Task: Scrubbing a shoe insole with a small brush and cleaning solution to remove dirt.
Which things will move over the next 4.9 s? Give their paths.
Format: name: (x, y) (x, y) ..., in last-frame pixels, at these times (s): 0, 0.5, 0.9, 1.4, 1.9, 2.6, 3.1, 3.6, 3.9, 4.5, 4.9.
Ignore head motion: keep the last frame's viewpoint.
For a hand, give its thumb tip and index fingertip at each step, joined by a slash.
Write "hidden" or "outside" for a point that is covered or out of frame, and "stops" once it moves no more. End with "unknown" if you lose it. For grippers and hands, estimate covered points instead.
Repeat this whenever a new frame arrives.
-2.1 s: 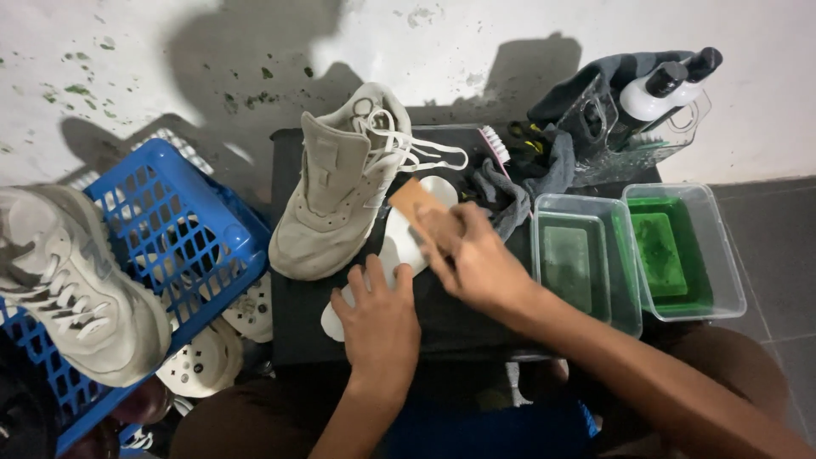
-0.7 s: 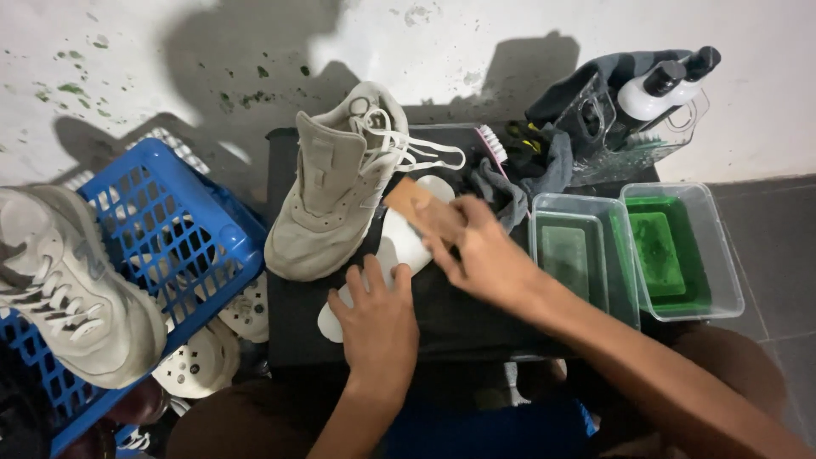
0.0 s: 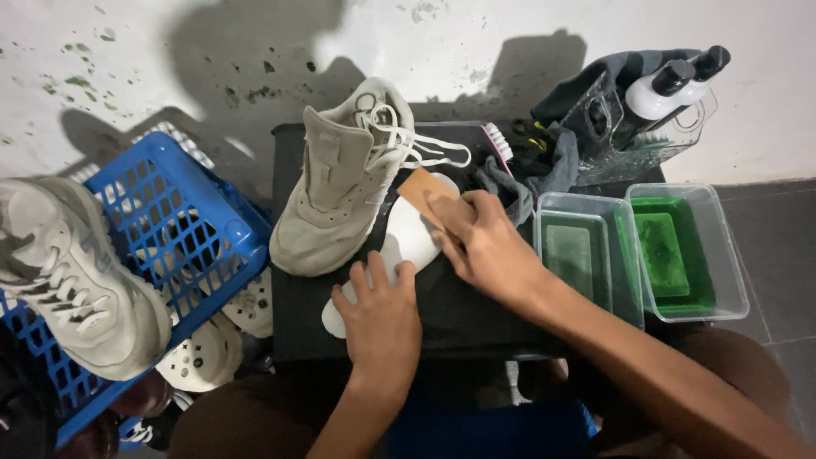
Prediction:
wooden scrub brush: (435, 203) (424, 235) (430, 223) (432, 228) (438, 206) (431, 213) (427, 211) (427, 213) (433, 207) (434, 199) (421, 226)
right hand: (433, 242)/(450, 219) (429, 263)/(444, 242) (439, 249)/(445, 215) (433, 268)/(440, 233) (444, 245)/(448, 212) (430, 256)/(423, 216) (442, 238)/(441, 198) (427, 244)/(443, 225) (430, 246)/(441, 212) (433, 239)/(433, 208) (425, 268)/(440, 242)

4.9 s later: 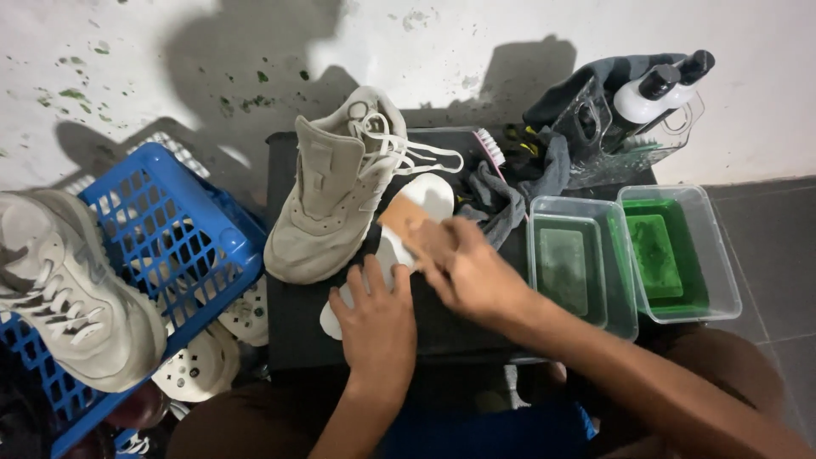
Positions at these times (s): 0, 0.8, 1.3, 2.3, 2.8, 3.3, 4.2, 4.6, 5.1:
wooden scrub brush: (416, 229) (438, 204) (429, 219) (449, 209) (429, 233) (442, 225) (440, 230) (437, 247) (434, 246)
white shoe insole: (389, 255) (391, 258) (387, 268) stops
left hand: (399, 302)/(396, 275) (398, 308)/(397, 279) (402, 310)/(393, 295) stops
right hand: (420, 271)/(435, 245) (441, 231)/(441, 203) (433, 242)/(431, 205) (439, 253)/(441, 213) (428, 261)/(433, 221) (429, 271)/(432, 227) (422, 278)/(437, 249) (420, 285)/(437, 256) (423, 272)/(439, 239)

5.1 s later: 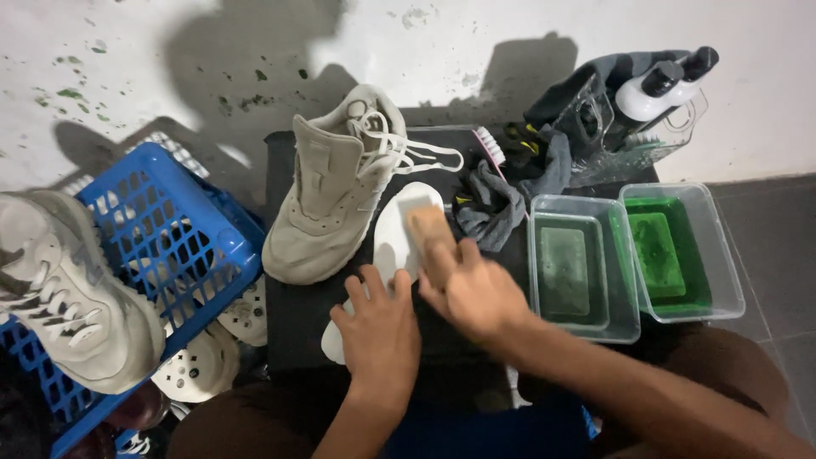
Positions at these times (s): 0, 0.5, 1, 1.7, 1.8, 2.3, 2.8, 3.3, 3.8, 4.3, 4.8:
wooden scrub brush: (433, 242) (449, 201) (428, 222) (413, 243) (414, 232) (408, 233) (416, 217) (417, 230) (424, 206) (414, 244) (427, 212)
left hand: (394, 299)/(394, 292) (397, 306)/(394, 291) (393, 302)/(394, 289) (406, 318)/(398, 285) (407, 319)/(397, 284) (400, 302)/(395, 286) (395, 298)/(399, 285) (401, 303)/(400, 280) (403, 303)/(399, 277) (406, 309)/(399, 277) (399, 299)/(398, 281)
right hand: (423, 268)/(439, 235) (429, 243)/(441, 201) (422, 258)/(424, 208) (415, 274)/(408, 229) (419, 257)/(414, 212) (414, 272)/(405, 228) (425, 249)/(415, 204) (422, 261)/(411, 216) (426, 247)/(416, 204) (423, 269)/(408, 224) (429, 252)/(417, 212)

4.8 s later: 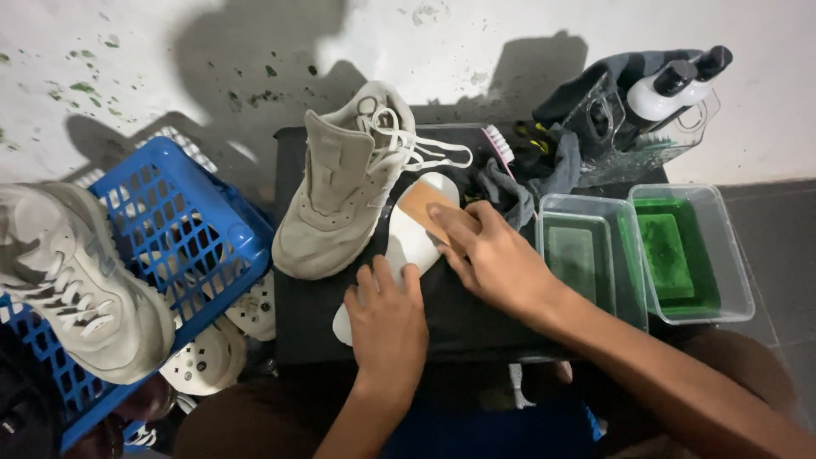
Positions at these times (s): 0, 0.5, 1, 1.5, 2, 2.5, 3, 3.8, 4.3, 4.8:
wooden scrub brush: (436, 214) (428, 244) (442, 218) (431, 231) (427, 227) (432, 214) (420, 233) (437, 203) (422, 232) (442, 196)
right hand: (438, 254)/(426, 214) (440, 266)/(426, 223) (442, 263)/(431, 219) (442, 256)/(431, 215) (435, 266)/(422, 222) (439, 246)/(430, 206) (431, 256)/(417, 216) (439, 235)/(431, 194) (431, 260)/(428, 232) (440, 234)/(435, 197)

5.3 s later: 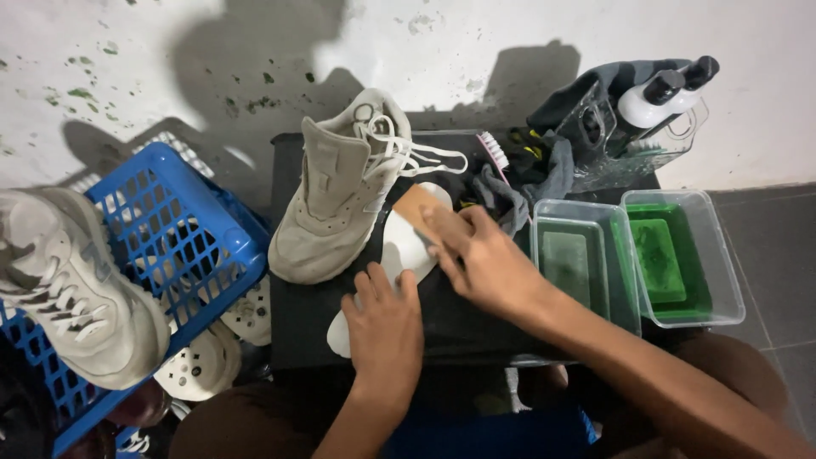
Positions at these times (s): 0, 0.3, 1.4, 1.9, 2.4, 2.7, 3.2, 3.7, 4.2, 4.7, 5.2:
wooden scrub brush: (428, 218) (431, 215) (428, 209) (422, 233) (432, 212) (433, 209) (420, 232) (428, 228) (438, 211) (430, 242) (444, 214)
left hand: (402, 307)/(401, 290) (397, 301)/(400, 293) (402, 304)/(401, 292) (400, 299)/(400, 286) (399, 299)/(401, 281) (399, 294)/(401, 280) (402, 293)/(400, 277) (403, 296)/(401, 275) (399, 288)/(396, 273) (401, 302)/(401, 276) (398, 294)/(400, 276)
right hand: (438, 240)/(432, 201) (439, 237)/(434, 199) (430, 255)/(428, 223) (431, 254)/(441, 238) (432, 256)/(434, 233) (432, 255)/(432, 226) (431, 255)/(439, 229) (432, 271)/(427, 233) (443, 259)/(450, 255) (439, 264)/(445, 235) (441, 262)/(439, 234)

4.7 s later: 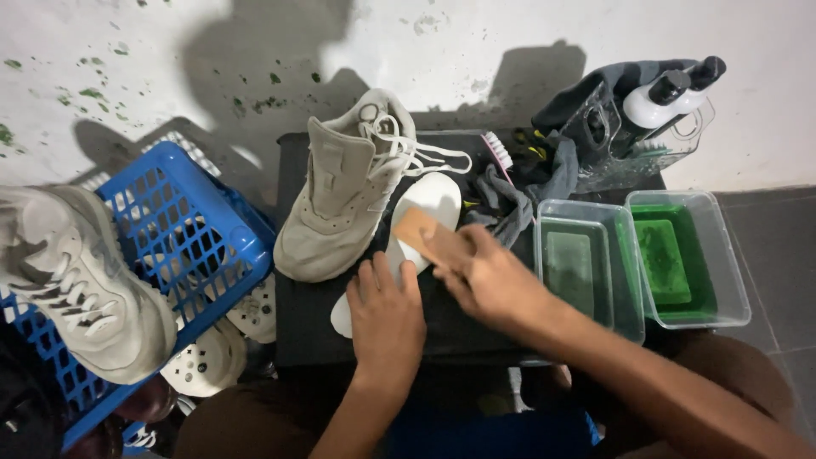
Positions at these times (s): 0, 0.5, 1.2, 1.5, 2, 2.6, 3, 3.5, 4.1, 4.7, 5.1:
wooden scrub brush: (433, 241) (447, 213) (431, 221) (434, 213) (428, 228) (428, 238) (435, 222) (427, 254) (431, 247) stops
left hand: (404, 300)/(403, 274) (401, 293)/(402, 275) (403, 296)/(405, 276) (399, 293)/(392, 272) (397, 282)/(387, 263) (400, 281)/(377, 254) (403, 283)/(374, 254) (401, 283)/(375, 257) (401, 287)/(387, 274) stops
right hand: (442, 263)/(448, 234) (444, 261)/(442, 233) (434, 262)/(429, 230) (436, 256)/(441, 238) (438, 255)/(448, 246) (440, 269)/(450, 257) (437, 270)/(446, 259) (435, 274)/(445, 262) (438, 274)/(448, 252) (434, 281)/(444, 256) (436, 270)/(443, 243)

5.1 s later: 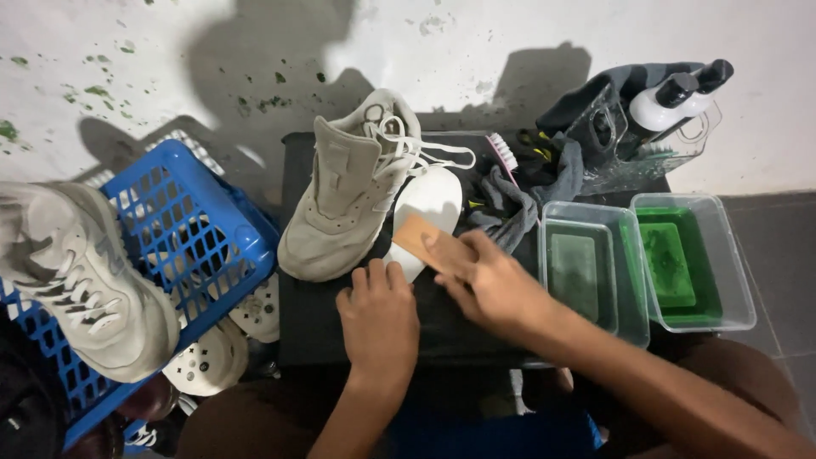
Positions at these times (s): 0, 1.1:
wooden scrub brush: (433, 246) (445, 234)

